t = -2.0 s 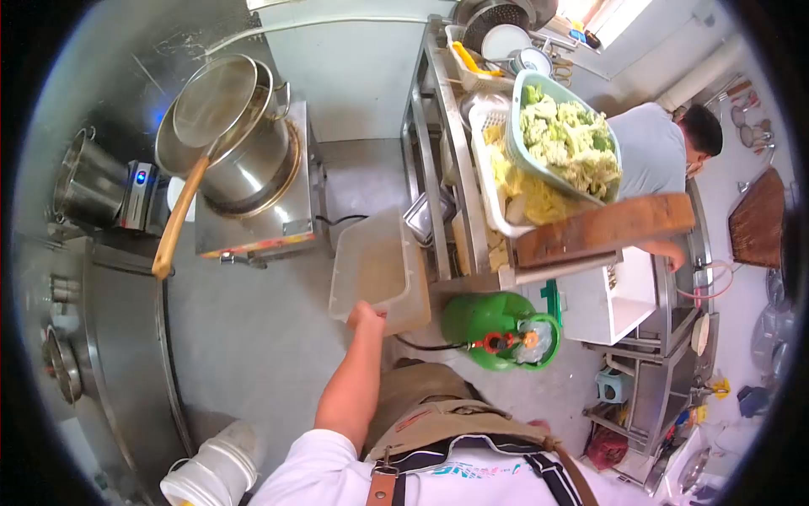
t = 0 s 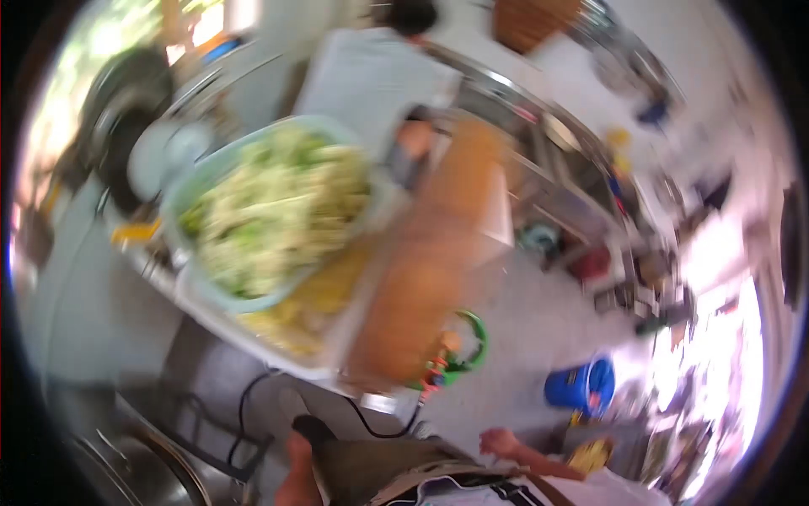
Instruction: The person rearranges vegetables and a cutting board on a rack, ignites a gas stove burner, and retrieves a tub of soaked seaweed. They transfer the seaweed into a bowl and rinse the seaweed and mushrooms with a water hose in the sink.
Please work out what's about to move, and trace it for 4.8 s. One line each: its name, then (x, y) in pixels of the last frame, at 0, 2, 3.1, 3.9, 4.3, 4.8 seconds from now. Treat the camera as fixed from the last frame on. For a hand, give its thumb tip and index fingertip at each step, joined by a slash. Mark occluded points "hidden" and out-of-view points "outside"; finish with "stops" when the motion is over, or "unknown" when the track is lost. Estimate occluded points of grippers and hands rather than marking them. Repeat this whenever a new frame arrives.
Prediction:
beige water hose with red stripe: (539, 89) (539, 89) (540, 88) (576, 107) (590, 120) (591, 139)
left hand: (300, 435)/(298, 432) (524, 132)/(520, 129) (510, 98)/(505, 96) (564, 124)/(562, 125) (581, 185)/(581, 187) (577, 193)/(578, 196)
right hand: (484, 444)/(482, 442) (590, 173)/(587, 171) (547, 125)/(546, 128) (589, 132)/(590, 131) (603, 137)/(602, 134) (598, 161)/(599, 164)

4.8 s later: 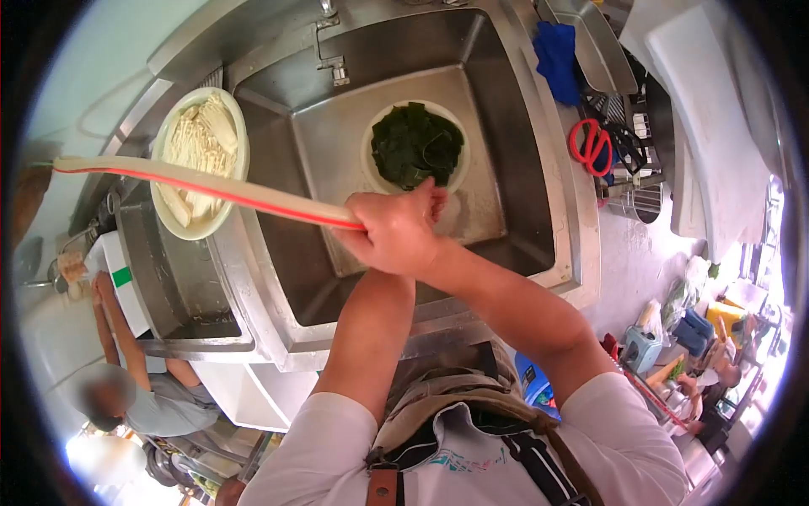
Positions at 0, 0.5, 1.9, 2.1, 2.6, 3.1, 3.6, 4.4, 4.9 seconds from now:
beige water hose with red stripe: (221, 187) (235, 170) (247, 220) (245, 222) (255, 225) (262, 221) (251, 216) (246, 186) (233, 173)
left hand: (421, 180)/(428, 188) (398, 321)/(390, 290) (575, 306)/(575, 259) (577, 318)/(581, 270) (588, 221)/(566, 176) (515, 191)/(516, 201) (442, 204)/(442, 211) (383, 178)/(395, 182) (393, 167)/(397, 161)
right hand: (340, 231)/(361, 222) (346, 229)/(367, 221) (364, 253)/(384, 238) (362, 251)/(382, 236) (365, 251)/(378, 238) (369, 248)/(379, 234) (356, 253)/(369, 234) (579, 197)/(603, 184) (502, 210)/(508, 182)

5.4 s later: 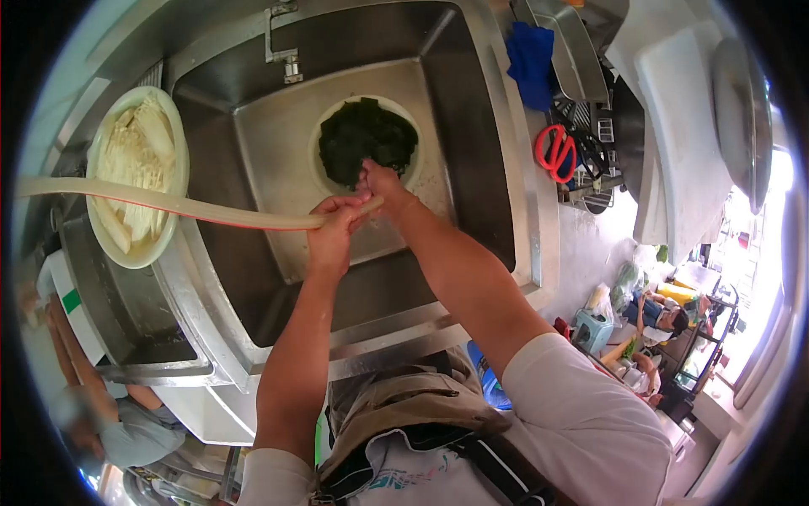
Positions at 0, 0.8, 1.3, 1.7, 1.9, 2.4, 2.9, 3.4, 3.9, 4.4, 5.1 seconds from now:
beige water hose with red stripe: (164, 202) (114, 204) (75, 278) (53, 312) (45, 280) (44, 259) (58, 346) (59, 357) (77, 374) (61, 312) (55, 375)
white colander of seaweed: (367, 147) (377, 160) (371, 153) (371, 183) (356, 206) (369, 202) (357, 190) (374, 207) (374, 195) (362, 202) (378, 193)
left hand: (352, 207)/(356, 202) (324, 182)/(320, 170) (308, 236)/(289, 233) (303, 228)/(297, 240) (335, 234)/(319, 239) (283, 262)/(274, 256) (302, 310)/(301, 308) (297, 323)/(283, 314) (297, 342)/(281, 333) (328, 276)/(308, 268) (235, 337)/(222, 323)
right hand: (364, 163)/(357, 172) (406, 184)/(406, 177) (418, 201)/(414, 184) (419, 237)/(416, 215) (416, 259)/(411, 235) (414, 256)/(410, 234) (411, 252)/(406, 232) (427, 247)/(425, 233) (424, 237)/(424, 218) (418, 249)/(414, 231) (426, 236)/(423, 219)

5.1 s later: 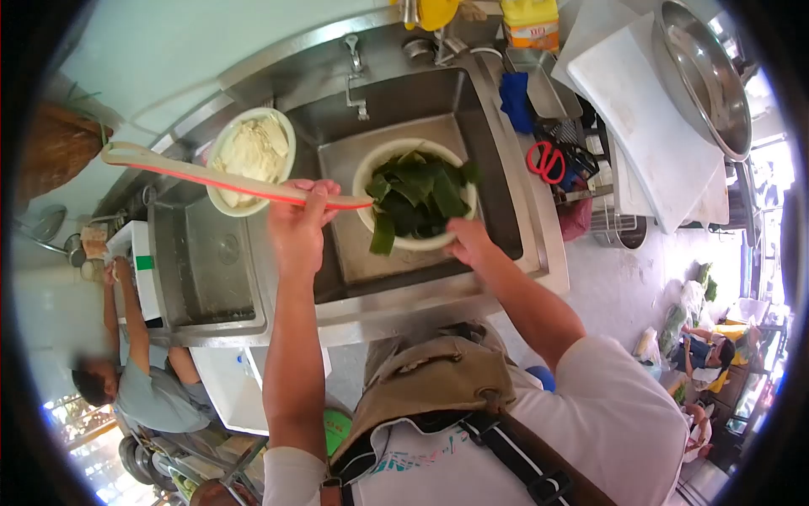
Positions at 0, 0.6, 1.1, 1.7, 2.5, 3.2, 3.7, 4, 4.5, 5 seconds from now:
beige water hose with red stripe: (202, 176) (223, 157) (228, 130) (205, 141) (220, 157) (205, 145) (228, 135) (235, 169) (236, 157) (275, 138)
white colander of seaweed: (415, 195) (398, 210) (383, 218) (391, 213) (398, 196) (395, 211) (400, 203) (410, 206) (416, 187) (395, 215)
left hand: (318, 188)/(313, 185) (357, 176)/(350, 173) (374, 162)/(365, 159) (320, 161)/(314, 157) (354, 183)/(347, 181) (322, 166)/(315, 163) (365, 173)/(356, 168) (360, 202)/(354, 199) (353, 207)/(347, 201) (370, 174)/(362, 170)
right hand: (446, 222)/(446, 214) (436, 238)/(432, 227) (426, 242)/(421, 234) (433, 240)/(429, 231) (434, 216)/(432, 209) (440, 239)/(435, 225) (439, 233)/(435, 222) (446, 233)/(444, 223) (449, 219)/(449, 208) (436, 238)/(430, 227)

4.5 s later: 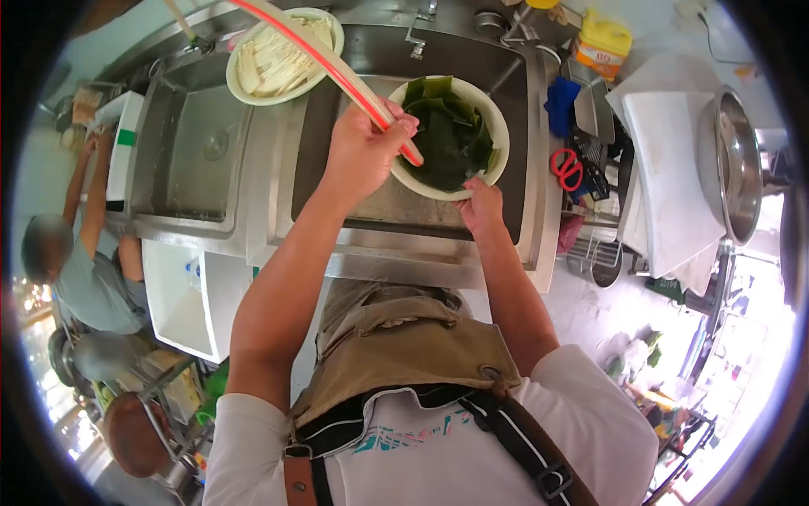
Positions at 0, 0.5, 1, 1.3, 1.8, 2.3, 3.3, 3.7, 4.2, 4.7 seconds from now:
beige water hose with red stripe: (291, 29) (343, 27) (233, 64) (223, 97) (273, 87) (281, 37) (258, 22) (238, 51) (322, 31) (322, 31)
white colander of seaweed: (445, 138) (414, 157) (453, 152) (463, 151) (479, 137) (486, 155) (462, 152) (486, 160) (536, 183) (526, 173)
small clump of enoki mushrooms: hidden hidden hidden hidden hidden hidden (356, 69) (356, 69) (365, 82) (417, 123)
left hand: (403, 120)/(397, 112) (432, 95)/(423, 90) (373, 150)/(366, 149) (350, 172)/(345, 167) (378, 172)/(387, 177) (401, 182)/(403, 187) (315, 62)/(313, 42) (325, 94)/(320, 80) (381, 99)/(375, 94) (429, 164)/(434, 153)
right hand: (466, 181)/(468, 171) (449, 194)/(445, 182) (483, 194)/(480, 184) (493, 189)/(491, 179) (508, 187)/(510, 165) (514, 209)/(514, 186) (477, 197)/(481, 186) (511, 204)/(515, 192) (542, 227)/(548, 212) (539, 221)/(545, 207)

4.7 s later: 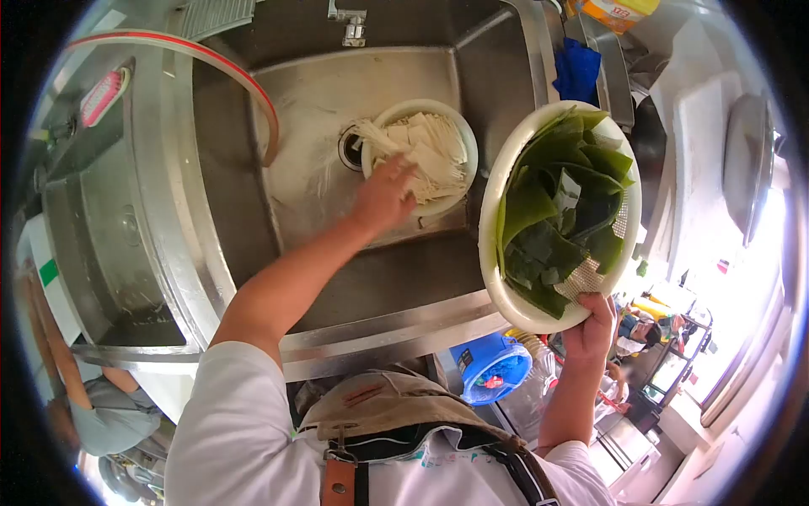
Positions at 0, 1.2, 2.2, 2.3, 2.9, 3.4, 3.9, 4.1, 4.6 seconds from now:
beige water hose with red stripe: (177, 44) (181, 47) (254, 16) (249, 25) (200, 64) (218, 33) (190, 82) (164, 82) hidden
white colander of seaweed: (560, 216) (561, 213) (573, 229) (575, 229) (578, 229) (578, 225) (568, 215) (570, 208) (509, 212)
left hand: (411, 196)/(413, 176) (282, 104)/(257, 120) (402, 47)/(397, 68) (405, 58)/(400, 79) (358, 89)/(355, 107) (378, 62)/(376, 81) (358, 109)/(355, 129) (364, 115)/(363, 138) (119, 210)/(135, 205)
right hand: (585, 299)/(587, 267) (586, 300)/(587, 267) (587, 307)/(587, 277) (589, 309)/(590, 279) (590, 312)/(591, 280) (590, 309)/(591, 277) (586, 298)/(586, 265) (584, 298)/(585, 264) (546, 323)/(545, 274)

